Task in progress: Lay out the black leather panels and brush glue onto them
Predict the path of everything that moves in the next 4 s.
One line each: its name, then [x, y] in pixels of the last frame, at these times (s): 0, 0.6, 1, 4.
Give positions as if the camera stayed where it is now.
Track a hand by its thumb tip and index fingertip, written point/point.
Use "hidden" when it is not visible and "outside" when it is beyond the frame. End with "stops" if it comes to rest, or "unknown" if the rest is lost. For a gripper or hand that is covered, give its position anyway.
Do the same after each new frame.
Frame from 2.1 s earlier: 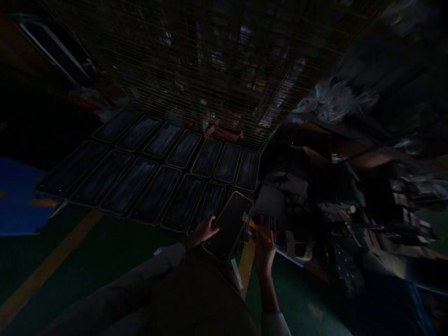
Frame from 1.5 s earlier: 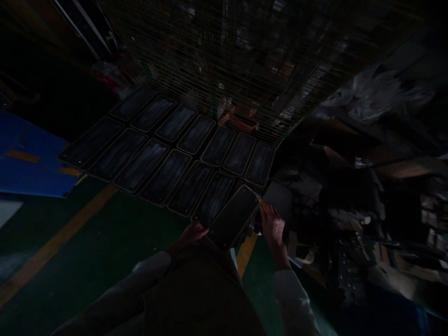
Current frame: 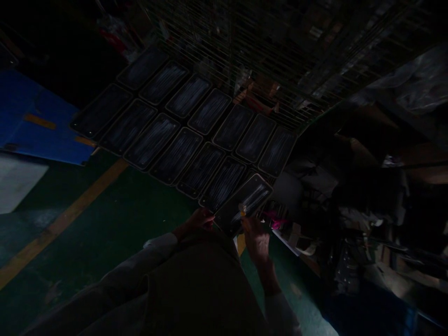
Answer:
glue brush with yellow handle: [244, 217] [264, 195] [228, 235] [280, 307]
black leather panel: [243, 203] [242, 205] [245, 202] [247, 216]
left hand: [217, 217]/[212, 219] [216, 218]/[212, 219] [217, 219]/[213, 219] [222, 224]/[223, 221]
right hand: [245, 224]/[242, 218] [261, 197]/[259, 193] [230, 236]/[225, 229] [288, 323]/[281, 302]

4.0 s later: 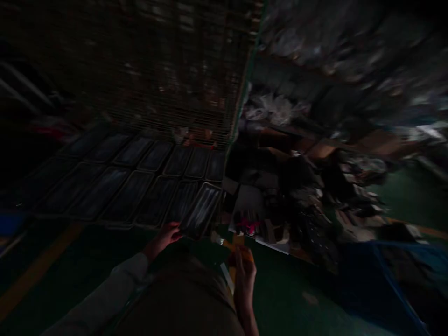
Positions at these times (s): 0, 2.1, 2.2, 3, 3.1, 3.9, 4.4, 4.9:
glue brush with yellow handle: [232, 247] [214, 192] [216, 189] [200, 199] [191, 210] [191, 207] [216, 183] [230, 192]
black leather panel: [201, 211] [200, 210] [199, 211] [200, 209] [200, 208] [200, 208] [199, 207] [175, 198]
left hand: [181, 226]/[182, 225] [178, 228]/[177, 225] [177, 229]/[177, 225] [178, 229]/[177, 225] [178, 229]/[177, 225] [178, 228]/[177, 225] [177, 225]/[180, 217] [151, 199]/[159, 192]
right hand: [236, 250]/[234, 248] [212, 192]/[212, 192] [213, 189]/[213, 190] [199, 200]/[197, 200] [191, 211]/[188, 211] [192, 206]/[190, 207] [215, 181]/[218, 182] [232, 194]/[236, 193]

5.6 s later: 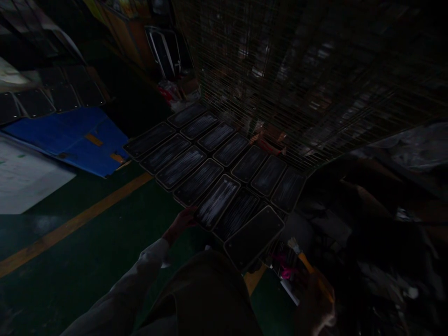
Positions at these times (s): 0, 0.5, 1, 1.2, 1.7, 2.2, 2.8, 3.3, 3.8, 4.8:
glue brush with yellow handle: [307, 264] [295, 261] [291, 239] [287, 236] [247, 275] [277, 228] [261, 244] [241, 263] [257, 258] [288, 277]
black leather panel: [253, 238] [253, 238] [253, 238] [264, 244] [266, 240] [260, 241] [258, 238] [257, 236] [257, 238] [262, 240]
right hand: [312, 275]/[317, 272] [298, 265]/[299, 261] [287, 241]/[285, 235] [280, 238]/[285, 233] [249, 282]/[244, 273] [276, 232]/[273, 227] [262, 250]/[257, 242] [243, 268]/[236, 260] [259, 268]/[254, 259] [283, 272]/[277, 271]

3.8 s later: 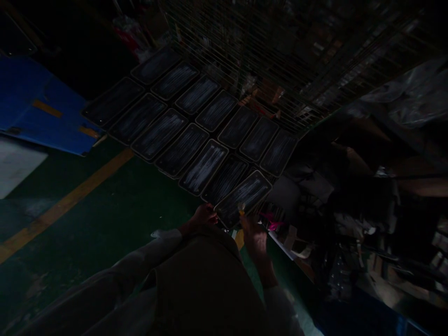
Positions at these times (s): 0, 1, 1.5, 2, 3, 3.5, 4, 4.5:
glue brush with yellow handle: [244, 217] [271, 229] [257, 219] [263, 236] [275, 216] [282, 204] [271, 210] [258, 238]
black leather panel: [242, 199] [246, 199] [234, 183] [227, 183] stops
left hand: [220, 212]/[214, 211] [220, 211]/[222, 207] [215, 198]/[216, 193] [210, 201]/[206, 199] [230, 226]/[225, 226] [234, 227]/[229, 229] stops
right hand: [245, 224]/[241, 218] [267, 226]/[263, 225] [246, 209]/[249, 214] [258, 213]/[260, 219] unknown

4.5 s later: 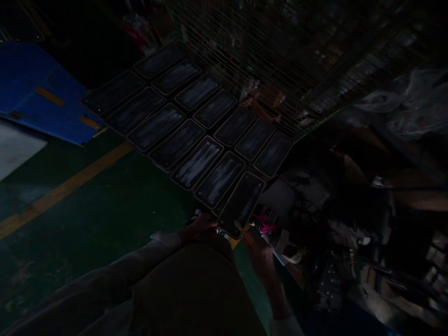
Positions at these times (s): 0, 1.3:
glue brush with yellow handle: [244, 234] [252, 188]
right hand: [244, 237]/[241, 230] [250, 191]/[249, 185]

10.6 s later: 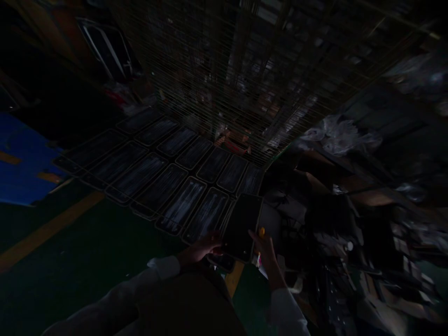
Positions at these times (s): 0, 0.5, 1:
glue brush with yellow handle: [262, 233] [262, 245] [262, 224]
black leather panel: [242, 227] [235, 230] [233, 231]
left hand: [226, 244]/[225, 241] [219, 245]/[213, 242] [214, 244]/[208, 248]
right hand: [248, 231]/[250, 234] [260, 238]/[258, 238] [260, 224]/[257, 221]

